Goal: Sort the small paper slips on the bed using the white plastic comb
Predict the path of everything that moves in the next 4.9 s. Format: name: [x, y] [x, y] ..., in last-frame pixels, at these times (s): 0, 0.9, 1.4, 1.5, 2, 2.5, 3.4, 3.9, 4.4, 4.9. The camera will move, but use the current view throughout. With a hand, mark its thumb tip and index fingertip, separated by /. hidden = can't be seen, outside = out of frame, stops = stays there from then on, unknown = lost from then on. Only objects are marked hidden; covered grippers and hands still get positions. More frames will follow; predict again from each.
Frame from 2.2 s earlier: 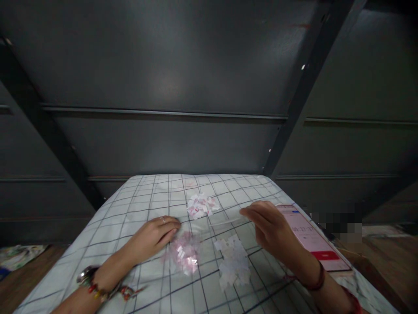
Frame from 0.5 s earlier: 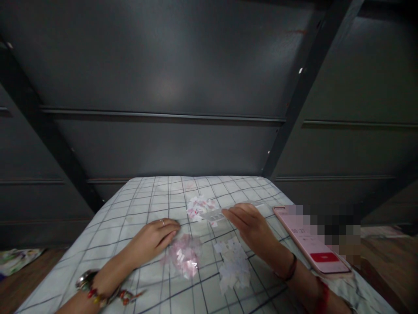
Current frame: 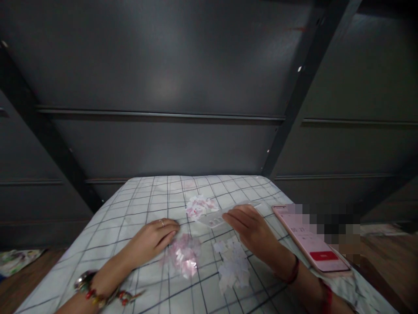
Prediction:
white plastic comb: [227, 215] [233, 223] [237, 219] [234, 224] [236, 208] [237, 212] [244, 204] [243, 206] stops
right hand: [243, 220]/[224, 220] [256, 215]/[238, 217] [258, 216]/[244, 220] [257, 217]/[243, 222] [248, 214]/[229, 213] [255, 215]/[236, 216] [259, 210]/[241, 207] [258, 212]/[239, 210] [262, 215]/[244, 213] [263, 214]/[244, 211]

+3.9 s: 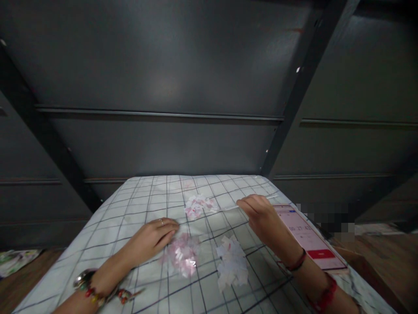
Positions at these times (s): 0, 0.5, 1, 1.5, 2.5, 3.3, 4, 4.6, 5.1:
white plastic comb: [242, 205] [243, 207] [244, 206] [242, 209] [251, 202] [247, 203] stops
right hand: [256, 211]/[237, 209] [261, 213]/[243, 212] [261, 213]/[243, 210] [260, 214]/[243, 213] [258, 206]/[241, 200] [259, 207]/[243, 205] [255, 207]/[238, 204] [261, 210]/[245, 208] [260, 209]/[244, 209]

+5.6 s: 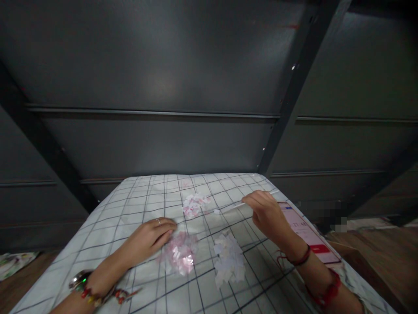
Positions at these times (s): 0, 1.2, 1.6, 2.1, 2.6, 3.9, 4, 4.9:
white plastic comb: [244, 203] [241, 205] [235, 206] [230, 207] [229, 209] [229, 208] [225, 210] [219, 213]
right hand: [257, 209]/[242, 208] [257, 206]/[242, 204] [250, 212]/[231, 204] [246, 212]/[225, 204] [242, 213]/[222, 206] [248, 214]/[226, 209] [247, 216]/[224, 211] [237, 218]/[217, 214]

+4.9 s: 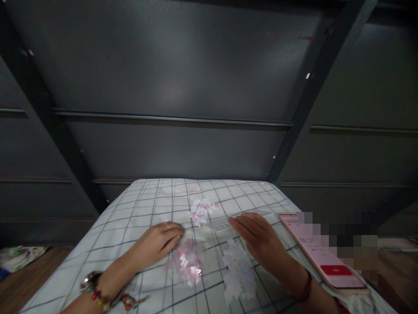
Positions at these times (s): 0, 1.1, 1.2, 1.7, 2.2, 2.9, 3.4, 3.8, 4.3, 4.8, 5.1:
white plastic comb: [233, 222] [244, 220] [241, 221] [233, 225] [239, 228] [231, 235] [230, 233] [229, 233] [242, 226] [245, 232] [236, 234]
left hand: [181, 236]/[186, 239] [181, 235]/[187, 236] [180, 235]/[187, 235] [180, 236]/[188, 225] [180, 235]/[187, 226] stops
right hand: [251, 228]/[230, 223] [267, 225]/[246, 219] [264, 226]/[244, 223] [258, 231]/[233, 224] [265, 227]/[244, 223] [258, 236]/[232, 233] [250, 235]/[229, 233] [251, 235]/[228, 234] [267, 225]/[248, 226] [272, 223]/[253, 226] [259, 231]/[241, 233]

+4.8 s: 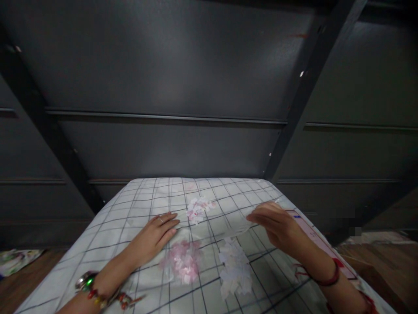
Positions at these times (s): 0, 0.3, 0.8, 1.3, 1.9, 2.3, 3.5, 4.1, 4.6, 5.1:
white plastic comb: [239, 229] [230, 230] [225, 217] [225, 217] [229, 212] [230, 211] [232, 210] [234, 213] [232, 214] [226, 218]
right hand: [266, 219]/[247, 222] [253, 226]/[235, 229] [244, 220]/[225, 220] [241, 220]/[228, 223] [248, 217]/[232, 220] [248, 217]/[231, 219] [244, 215]/[229, 216] [247, 216]/[231, 219] [243, 217]/[230, 222] [238, 220]/[226, 227]

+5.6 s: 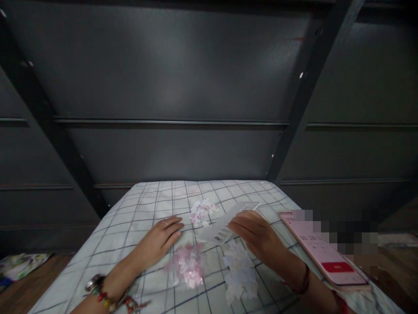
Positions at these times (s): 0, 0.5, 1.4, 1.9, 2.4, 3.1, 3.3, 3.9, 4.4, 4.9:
white plastic comb: [229, 222] [229, 221] [243, 214] [243, 218] [245, 226] [225, 221] [222, 219] [225, 218] [228, 218] [231, 225]
right hand: [242, 225]/[230, 231] [244, 226]/[230, 232] [264, 220]/[244, 218] [265, 223]/[245, 222] [262, 221]/[247, 223] [241, 223]/[225, 223] [236, 225]/[221, 223] [229, 229]/[219, 225] [232, 230]/[223, 228] [254, 221]/[238, 227]

